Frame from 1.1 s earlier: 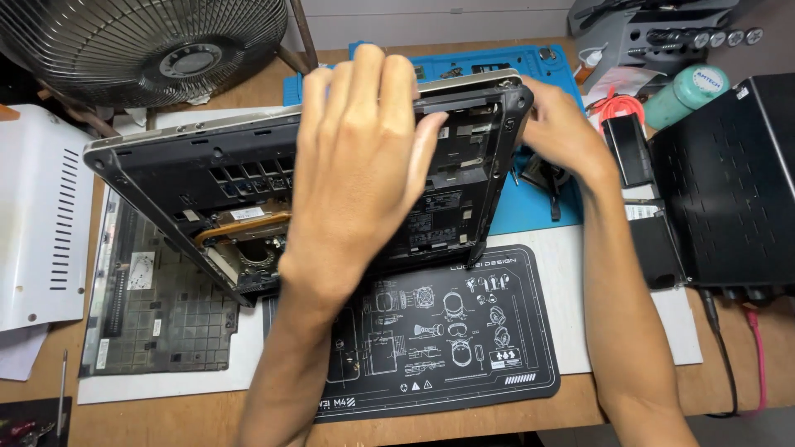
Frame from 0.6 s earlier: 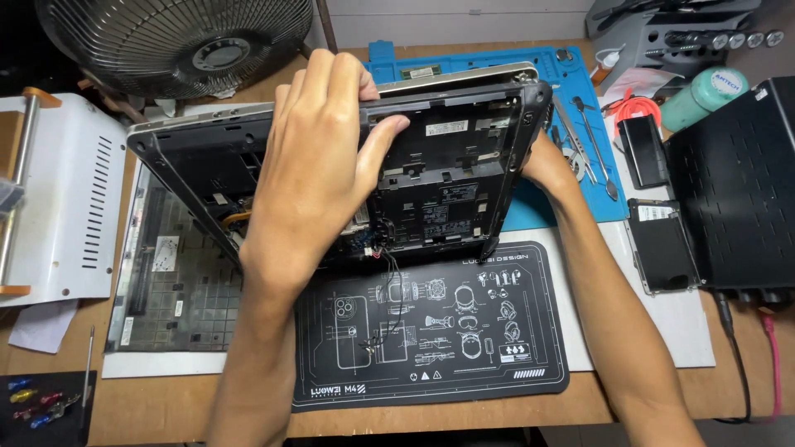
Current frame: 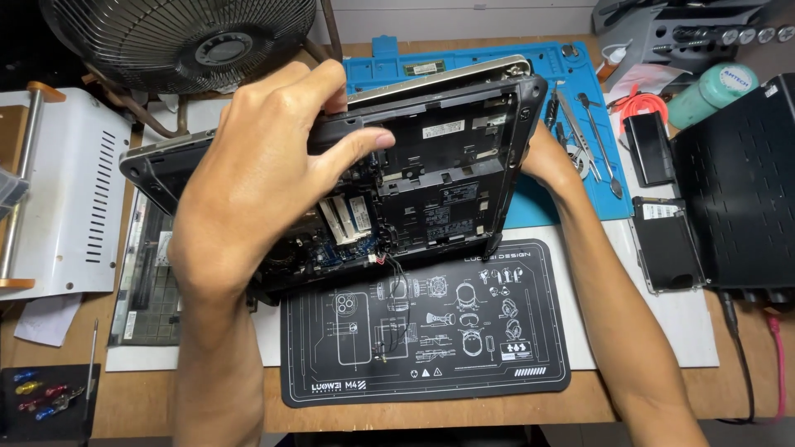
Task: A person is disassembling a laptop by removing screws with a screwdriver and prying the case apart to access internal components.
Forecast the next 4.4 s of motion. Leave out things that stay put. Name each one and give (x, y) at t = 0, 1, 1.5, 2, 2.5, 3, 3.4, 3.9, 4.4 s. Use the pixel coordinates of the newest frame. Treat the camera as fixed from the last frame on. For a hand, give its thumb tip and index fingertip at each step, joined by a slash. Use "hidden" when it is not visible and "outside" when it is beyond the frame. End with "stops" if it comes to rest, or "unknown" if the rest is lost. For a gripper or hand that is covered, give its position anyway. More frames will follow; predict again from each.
HP laptop body with screen: (373, 192) (402, 174) (413, 164) (419, 183) (421, 159) (414, 157) (408, 158) (388, 156) (388, 156)
silver palm rest top cover: (366, 94) (392, 100) (421, 203) (434, 248) (428, 230) (430, 232) stops
left hand: (391, 147)/(335, 128) (388, 136)/(372, 125) (394, 215)/(411, 222) (418, 306)/(445, 322) (404, 306)/(425, 314) (438, 351)/(433, 323) (450, 365)/(430, 323) stops
right hand: (490, 156)/(489, 146) (525, 82)/(523, 67) (538, 70)/(535, 57) (586, 54)/(600, 49) (615, 52)/(613, 61) (612, 35)/(605, 57) (588, 7)/(572, 0) (474, 323)/(459, 220) (474, 333)/(447, 239)

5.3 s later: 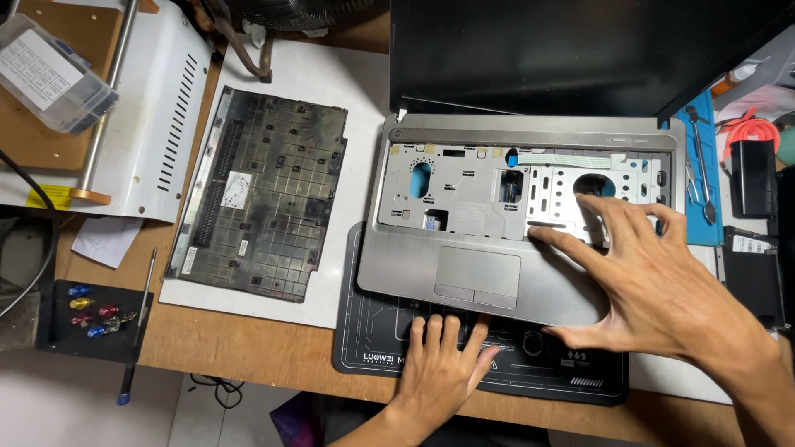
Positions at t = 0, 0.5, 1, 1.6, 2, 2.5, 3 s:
silver palm rest top cover: (515, 223) (522, 229) (585, 178) (329, 257) (282, 222) (274, 226) (287, 219)
left hand: (496, 350)/(478, 323) (496, 356)/(478, 332) (462, 338)/(464, 298) (263, 261)/(246, 240) (188, 214)/(178, 199) (212, 213)/(190, 185) (235, 220)/(215, 192)
right hand: (548, 339)/(536, 228) (567, 360)/(547, 234) outside/(704, 273) (422, 324)/(393, 290) (361, 328)/(367, 257) (329, 351)/(338, 268) (317, 353)/(322, 267)

